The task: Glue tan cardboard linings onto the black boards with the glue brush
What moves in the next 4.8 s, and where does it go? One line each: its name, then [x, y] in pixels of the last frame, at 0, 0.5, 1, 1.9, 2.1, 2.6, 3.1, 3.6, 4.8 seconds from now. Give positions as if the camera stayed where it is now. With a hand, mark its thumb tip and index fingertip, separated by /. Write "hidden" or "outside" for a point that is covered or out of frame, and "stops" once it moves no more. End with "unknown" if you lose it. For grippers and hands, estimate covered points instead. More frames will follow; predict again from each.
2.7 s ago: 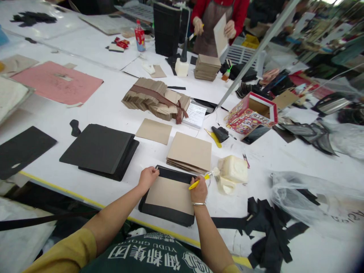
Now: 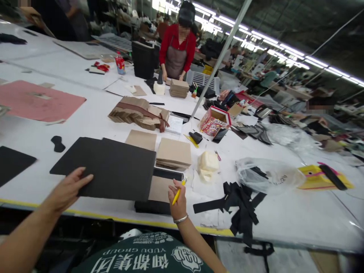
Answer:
yellow glue brush: [178, 193] [191, 194] [204, 190] [227, 185] [228, 181] [172, 147] [186, 138] [196, 154] [196, 178]
black board: hidden [166, 190] [163, 202] stops
tan cardboard lining: [174, 151] [174, 151] [174, 151] [174, 151] [174, 151] [174, 151] [174, 151] [174, 151] [168, 159]
right hand: [171, 192]/[175, 185] [187, 192]/[189, 188] unknown

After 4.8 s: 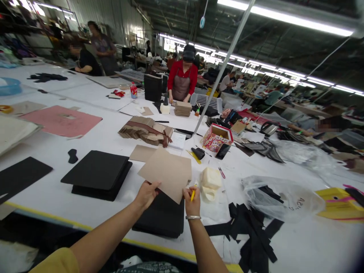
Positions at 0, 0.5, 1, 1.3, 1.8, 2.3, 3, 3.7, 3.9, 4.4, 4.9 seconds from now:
yellow glue brush: [193, 193] [191, 217] [188, 211] [188, 209] [187, 208] [188, 208] [186, 206] [163, 182] [179, 187] [212, 227] [184, 190]
tan cardboard lining: [167, 173] [163, 206] [163, 200] [162, 200] [161, 199] [162, 200] stops
left hand: [158, 179]/[159, 174] [143, 204]/[141, 210] [144, 197]/[140, 204] [144, 197]/[140, 204] [145, 199]/[140, 205] [146, 199]/[141, 205] [143, 198]/[140, 202] [158, 221]/[164, 207] [158, 220]/[164, 208] [158, 222]/[163, 210] [161, 220]/[164, 209]
right hand: [185, 189]/[190, 189] [184, 213]/[188, 213] [183, 206]/[185, 207] [183, 206]/[185, 206] [184, 206]/[185, 205] [184, 206]/[186, 205] [182, 205]/[184, 203] [161, 178]/[159, 180] [178, 184]/[176, 186] [208, 220]/[207, 217] [182, 186]/[180, 188]

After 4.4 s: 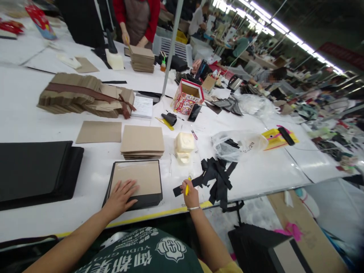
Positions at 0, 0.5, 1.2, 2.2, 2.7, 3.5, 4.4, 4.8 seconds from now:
yellow glue brush: [188, 187] [156, 163] [181, 193] [177, 189] [173, 190] [183, 190] [167, 166] [162, 162]
black fabric strip: [187, 187] [187, 187] [187, 187] [182, 187] [184, 186] [183, 189] [136, 171] [137, 163]
left hand: [135, 200]/[138, 187] [137, 197]/[138, 186] [136, 198]/[138, 187] [135, 196]/[137, 186] [134, 197]/[138, 185] [144, 194]/[146, 178] [121, 178]/[121, 180] [119, 164]/[115, 171]
right hand: [184, 182]/[183, 179] [154, 159]/[152, 162] [179, 196]/[177, 192] [172, 192]/[171, 190] [170, 195]/[168, 190] [177, 191]/[177, 186] [159, 165]/[164, 163] [154, 162]/[158, 161]

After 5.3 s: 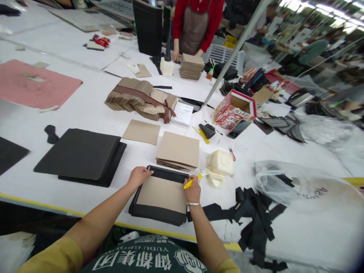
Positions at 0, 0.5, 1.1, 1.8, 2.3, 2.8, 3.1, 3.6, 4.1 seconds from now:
yellow glue brush: [192, 181] [190, 181] [183, 185] [188, 199] [175, 209] [192, 202] [199, 202] [179, 148] [193, 132]
black board: [79, 154] [79, 154] [79, 154] [68, 153] [90, 177] [162, 196] [162, 199] [167, 204] [167, 204]
left hand: [153, 172]/[147, 176] [154, 172]/[147, 177] [157, 190]/[159, 179] [52, 161]/[30, 155] [50, 188]/[52, 179] [139, 200]/[134, 204] [137, 195]/[134, 190] [185, 178]/[187, 163] [185, 180]/[186, 162]
right hand: [186, 180]/[189, 178] [187, 180]/[189, 177] [178, 187]/[179, 180] [181, 196]/[184, 189] [166, 208]/[171, 201] [188, 200]/[189, 197] [194, 199]/[197, 193] [175, 145]/[174, 148] [188, 131]/[186, 134]

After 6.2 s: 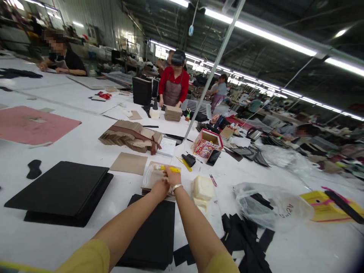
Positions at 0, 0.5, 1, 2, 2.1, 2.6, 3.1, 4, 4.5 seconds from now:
yellow glue brush: [168, 169] [211, 175] [184, 206] [174, 225] [175, 225] [174, 224] [174, 222] [163, 217] [148, 200]
tan cardboard lining: [159, 175] [165, 176] [152, 189] [147, 220] [148, 220] [147, 219] [147, 219] [147, 222] [147, 222]
right hand: [166, 168]/[164, 169] [205, 170]/[202, 169] [176, 202]/[180, 202] [171, 222]/[171, 222] [171, 221]/[171, 222] [172, 223]/[171, 223] [171, 221]/[171, 221] [157, 220]/[158, 214] [147, 195]/[145, 198]

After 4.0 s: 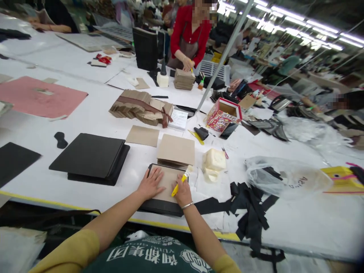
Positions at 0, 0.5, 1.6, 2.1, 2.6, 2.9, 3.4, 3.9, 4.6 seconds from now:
yellow glue brush: [180, 184] [166, 170] [198, 213] [213, 204] [191, 183] [189, 179] [189, 177] [190, 176] [184, 190]
black fabric strip: [208, 206] [208, 206] [208, 207] [193, 207] [170, 175] stops
left hand: [164, 188]/[164, 174] [163, 200]/[168, 187] [163, 200]/[168, 188] [190, 222]/[191, 214] [157, 172]/[153, 178] [155, 170]/[152, 176] [156, 170]/[152, 176] [156, 169]/[151, 173] [156, 187]/[154, 171]
right hand: [175, 186]/[176, 181] [165, 166]/[163, 169] [196, 216]/[193, 213] [201, 200]/[207, 196] [186, 178]/[189, 178] [184, 175]/[187, 174] [185, 175]/[188, 174] [186, 176]/[189, 173] [185, 191]/[182, 184]

